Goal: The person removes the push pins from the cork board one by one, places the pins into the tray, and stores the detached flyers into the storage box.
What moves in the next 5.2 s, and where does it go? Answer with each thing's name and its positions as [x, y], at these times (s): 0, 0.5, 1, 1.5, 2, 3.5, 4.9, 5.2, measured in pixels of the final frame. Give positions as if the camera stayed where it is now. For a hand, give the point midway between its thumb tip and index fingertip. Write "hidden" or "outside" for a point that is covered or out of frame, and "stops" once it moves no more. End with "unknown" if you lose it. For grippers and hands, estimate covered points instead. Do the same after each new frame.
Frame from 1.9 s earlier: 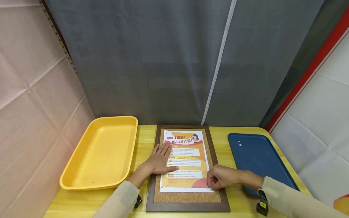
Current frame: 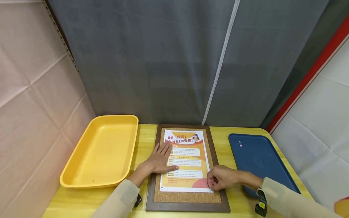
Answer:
light green push pin: [210, 190] [211, 190] [211, 188] [212, 183] [214, 174] [232, 155] [244, 146] [244, 146]
right hand: [212, 192] [213, 193] [213, 190] [215, 185] [218, 177] [235, 156] [246, 149] [247, 148]

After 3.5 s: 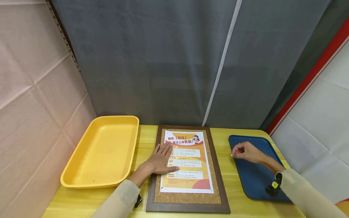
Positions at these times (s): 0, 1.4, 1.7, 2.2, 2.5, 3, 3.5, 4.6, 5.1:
light green push pin: [232, 156] [244, 148] stops
right hand: [235, 157] [246, 150] [246, 149] [247, 150] [247, 150] [246, 150] [247, 149] [235, 148] [224, 152]

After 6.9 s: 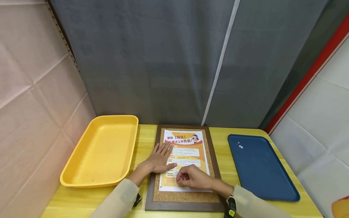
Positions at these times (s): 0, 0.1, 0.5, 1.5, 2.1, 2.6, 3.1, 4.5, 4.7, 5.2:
right hand: [177, 185] [175, 186] [169, 186] [163, 189] [162, 190] stops

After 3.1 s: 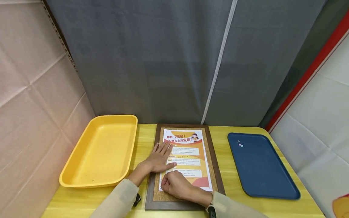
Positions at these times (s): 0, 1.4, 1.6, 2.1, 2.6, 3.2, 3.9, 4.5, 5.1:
black push pin: hidden hidden hidden hidden [160, 190] [163, 188] [171, 182] [181, 175] [188, 166]
right hand: [163, 190] [162, 190] [162, 190] [162, 192] [161, 194] [163, 192] [173, 185] [183, 177] [191, 168]

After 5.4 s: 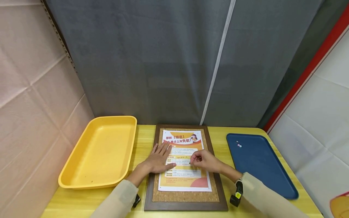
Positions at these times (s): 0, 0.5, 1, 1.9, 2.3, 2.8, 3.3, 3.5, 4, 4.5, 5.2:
black push pin: [190, 163] [194, 158] [197, 154] [205, 151] [207, 150] [211, 147] [217, 146] [218, 146] [224, 144] [228, 145] [235, 147]
right hand: [192, 166] [196, 161] [199, 156] [206, 152] [209, 151] [214, 149] [218, 147] [220, 147] [226, 146] [231, 146] [237, 149]

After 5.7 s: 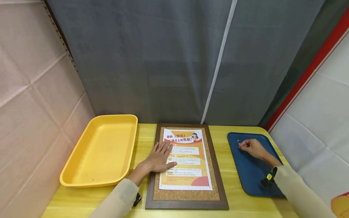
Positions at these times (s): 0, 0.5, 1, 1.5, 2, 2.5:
right hand: [241, 149] [243, 150] [244, 149] [237, 144] [225, 143] [213, 144]

